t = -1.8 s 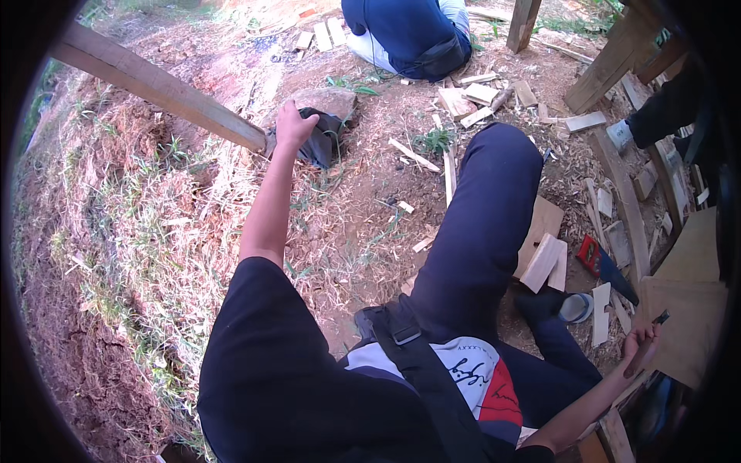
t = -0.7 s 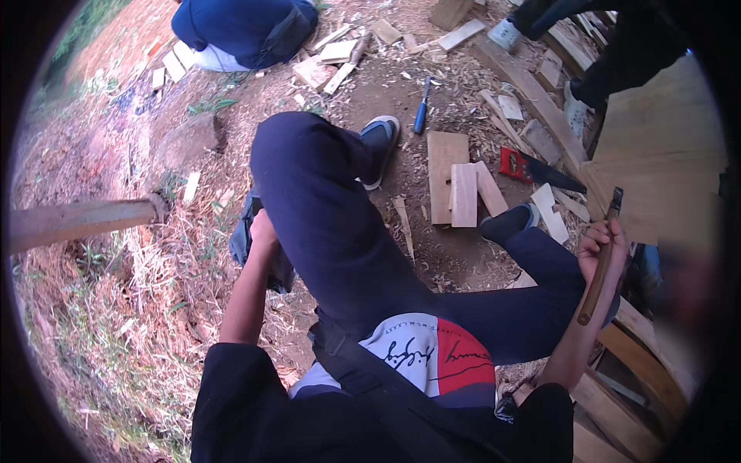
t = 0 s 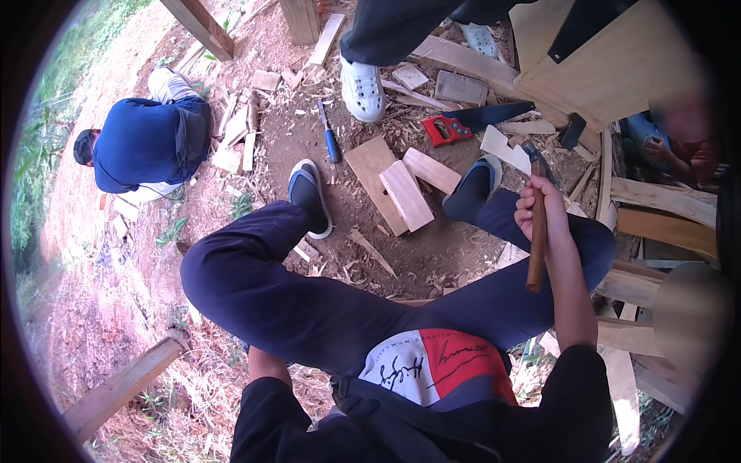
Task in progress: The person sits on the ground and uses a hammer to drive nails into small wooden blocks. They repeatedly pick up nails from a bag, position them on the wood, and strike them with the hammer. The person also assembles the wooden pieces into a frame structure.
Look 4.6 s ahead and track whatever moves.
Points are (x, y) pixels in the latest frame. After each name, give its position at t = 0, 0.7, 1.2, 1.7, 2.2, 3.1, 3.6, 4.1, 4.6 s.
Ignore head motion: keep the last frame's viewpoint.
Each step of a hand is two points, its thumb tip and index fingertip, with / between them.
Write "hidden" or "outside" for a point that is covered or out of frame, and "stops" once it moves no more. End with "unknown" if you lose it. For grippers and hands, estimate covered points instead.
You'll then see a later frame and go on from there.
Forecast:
claw hammer with wooden handle: (540, 211) (495, 230) (449, 280) (452, 260) (442, 269) (420, 272) (397, 268) stops
metal nail: hidden hidden (163, 262) (276, 213) (287, 228) (296, 227) (319, 221) (328, 211) (338, 219)
left hand: (289, 316)/(287, 320) (244, 310)/(246, 311) (151, 284)/(156, 276) (253, 220)/(258, 225) (265, 227)/(269, 231) (278, 226)/(280, 233) (298, 219)/(303, 223) (286, 205)/(302, 206) (341, 236)/(339, 226)
right hand: (531, 175)/(532, 182) (476, 212)/(481, 213) (429, 287)/(433, 280) (440, 261)/(445, 254) (430, 270)/(431, 265) (423, 282)/(425, 269) (370, 240)/(369, 235) (348, 207)/(348, 204) (346, 229)/(355, 224)

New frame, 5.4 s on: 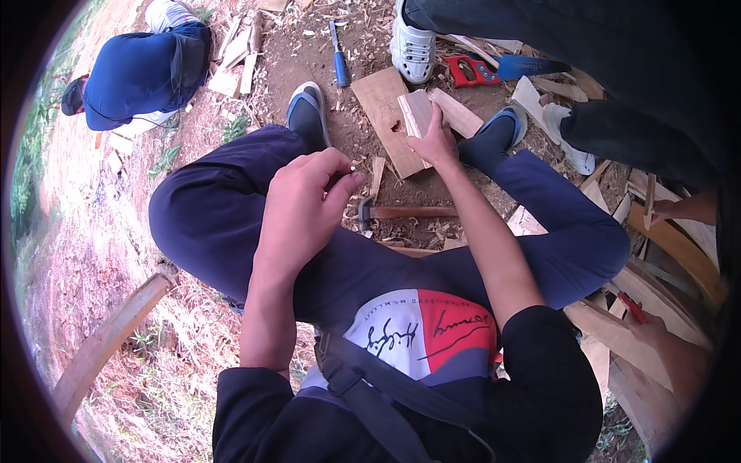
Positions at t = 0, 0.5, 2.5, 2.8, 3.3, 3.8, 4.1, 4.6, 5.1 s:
claw hammer with wooden handle: (404, 212) (404, 212) (404, 212) (404, 212) (397, 217) (440, 188) (475, 135) (438, 147) (462, 131)
metal nail: (353, 169) hidden hidden hidden hidden hidden hidden hidden (367, 102)
short wooden block: hidden (345, 106) (375, 107) (368, 103) (385, 112) (389, 106) (381, 101) (394, 104) (396, 104)
long pale wooden block: (418, 118) (361, 114) (460, 105) (470, 115) stops
wide wooden board with knot hole: (389, 122) (389, 122) (389, 122) (406, 121) (394, 128) stops
left hand: (356, 175)/(343, 170) (349, 126)/(343, 137) (367, 141)/(368, 137) (387, 126)/(379, 121) (371, 120)/(364, 122) (368, 116)/(361, 112) (373, 112)/(366, 105) (394, 124)/(386, 134) (373, 102)/(372, 102)
right hand: (410, 139)/(437, 102) (355, 153)/(344, 97) (447, 135)/(475, 113) (411, 177)/(417, 170) (399, 219)/(401, 218) (451, 210)/(460, 196) (460, 135)/(466, 145) (429, 143)/(432, 157) (456, 126)/(457, 140)

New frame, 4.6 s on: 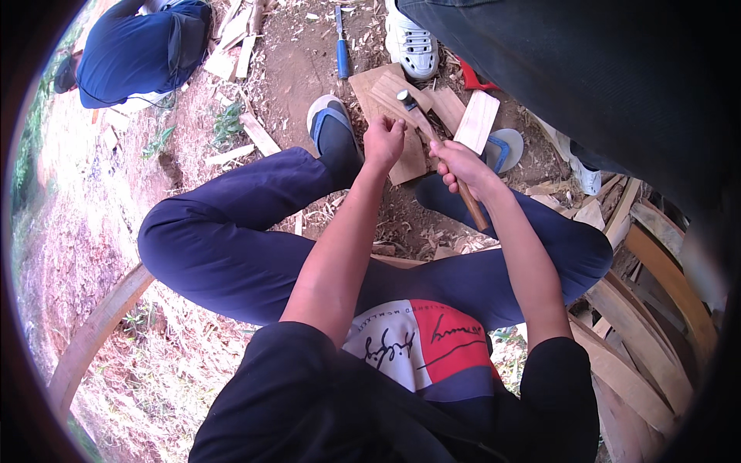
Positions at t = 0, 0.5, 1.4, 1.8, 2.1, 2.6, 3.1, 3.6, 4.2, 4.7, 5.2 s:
claw hammer with wooden handle: (442, 154) (470, 139) (441, 135) (438, 128) (438, 127) (437, 128) (412, 111) (409, 106) (411, 111) (443, 120) (457, 139)
metal nail: hidden (371, 94) (377, 90) (384, 91) (386, 92) (386, 92) (387, 93) (388, 90) hidden hidden hidden
left hand: (398, 120)/(389, 129) (378, 95)/(376, 95) (379, 92)/(374, 90) (386, 92)/(381, 91) (387, 94)/(382, 91) (387, 94)/(382, 90) (388, 95)/(382, 91) (387, 96)/(384, 92) (384, 99)/(382, 95) (410, 130)/(392, 125) (415, 111)/(373, 87)
right hand: (433, 146)/(435, 160) (463, 132)/(462, 146) (440, 128)/(439, 146) (433, 135)/(439, 146) (438, 132)/(440, 145) (440, 135)/(440, 137) (421, 133)/(429, 119) (422, 135)/(429, 117) (423, 138)/(433, 119) (460, 129)/(469, 119) (466, 139)/(468, 136)

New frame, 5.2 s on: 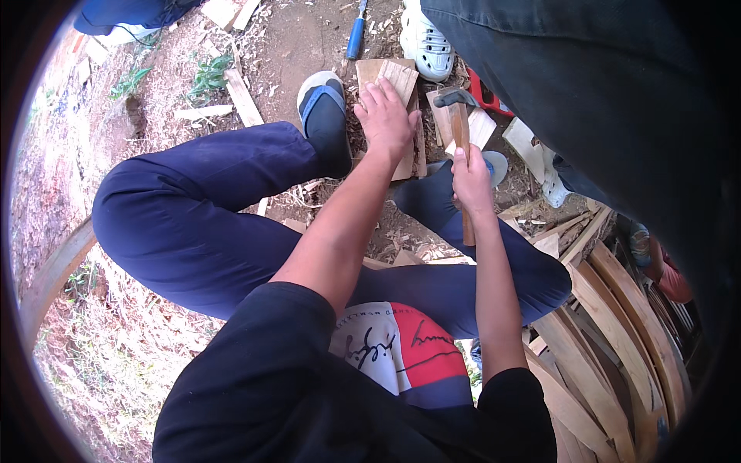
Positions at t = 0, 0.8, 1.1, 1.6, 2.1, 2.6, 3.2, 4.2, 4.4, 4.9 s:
claw hammer with wooden handle: (462, 156) (433, 124) (428, 123) (444, 114) (429, 121) (425, 123) (462, 129) (436, 140) (472, 132) (429, 142)
short wooden block: (395, 86) (390, 93) (389, 95) (391, 91) (376, 93) stops
left hand: (411, 112)/(378, 78) (390, 123)/(377, 83) (389, 123)/(375, 82) (393, 123)/(377, 83) (367, 116)/(367, 74) stops
right hand: (457, 152)/(458, 149) (431, 131)/(443, 123) (428, 127)/(435, 123) (431, 129)/(442, 125) (424, 130)/(433, 123) (423, 124)/(429, 128) (456, 117)/(451, 127) (438, 125)/(436, 130) (460, 121)/(454, 126) (427, 129)/(427, 136)

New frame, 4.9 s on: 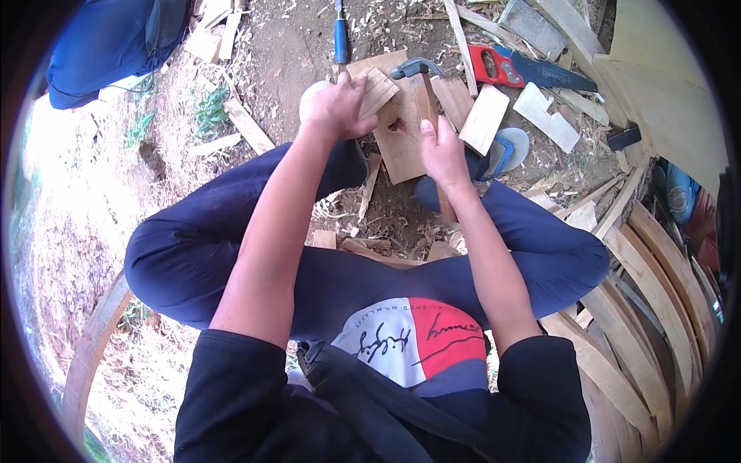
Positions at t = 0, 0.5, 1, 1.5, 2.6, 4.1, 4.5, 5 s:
claw hammer with wooden handle: (433, 133) (468, 120) (506, 124) (409, 161) (414, 169) stops
short wooden block: (373, 93) (372, 94) (362, 86) (286, 40) (354, 77) (377, 98) stops
long pale wooden block: (484, 119) (484, 119) (484, 119) (484, 119) (386, 83) (395, 99) stops
left hand: (372, 116)/(361, 74) (371, 117)/(359, 74) (363, 107)/(351, 67) (262, 87)/(313, 30) (353, 119)/(339, 55) (358, 123)/(370, 66) stops
right hand: (430, 119)/(434, 125) (467, 103)/(458, 106) (502, 102)/(499, 109) (406, 147)/(427, 127) (391, 118)/(395, 68) (396, 126)/(400, 86) stops

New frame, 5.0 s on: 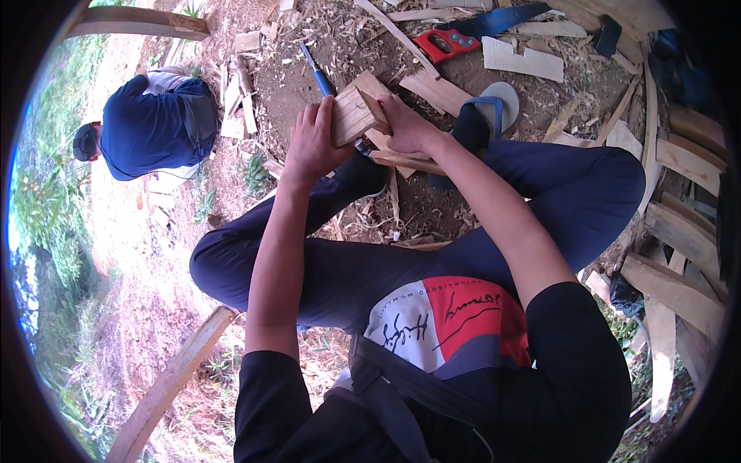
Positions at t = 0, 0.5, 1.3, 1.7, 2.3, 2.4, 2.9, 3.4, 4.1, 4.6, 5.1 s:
short wooden block: (351, 117) (353, 118) (320, 115) (330, 118) (332, 134) (333, 134) (336, 134) (339, 116) (365, 126) stops
long pale wooden block: (376, 112) (377, 114) (372, 114) (409, 103) (410, 114) (411, 114) (406, 114) (376, 121) (390, 123) (390, 131) (390, 124)
left hand: (348, 139)/(329, 96) (350, 141)/(330, 96) (324, 105)/(338, 111) (314, 98)/(346, 109) (327, 117)/(346, 133) (328, 118)/(346, 133) (337, 117)/(350, 134) (356, 145)/(316, 100) (373, 156)/(343, 108) (378, 156)/(348, 107) (370, 150)/(342, 103)
right hand: (393, 133)/(381, 102) (392, 133)/(381, 101) (377, 125)/(371, 107) (418, 95)/(399, 80) (415, 114)/(396, 96) (415, 114)/(396, 97) (412, 118)/(393, 93) (397, 135)/(370, 95) (399, 134)/(386, 104) stops

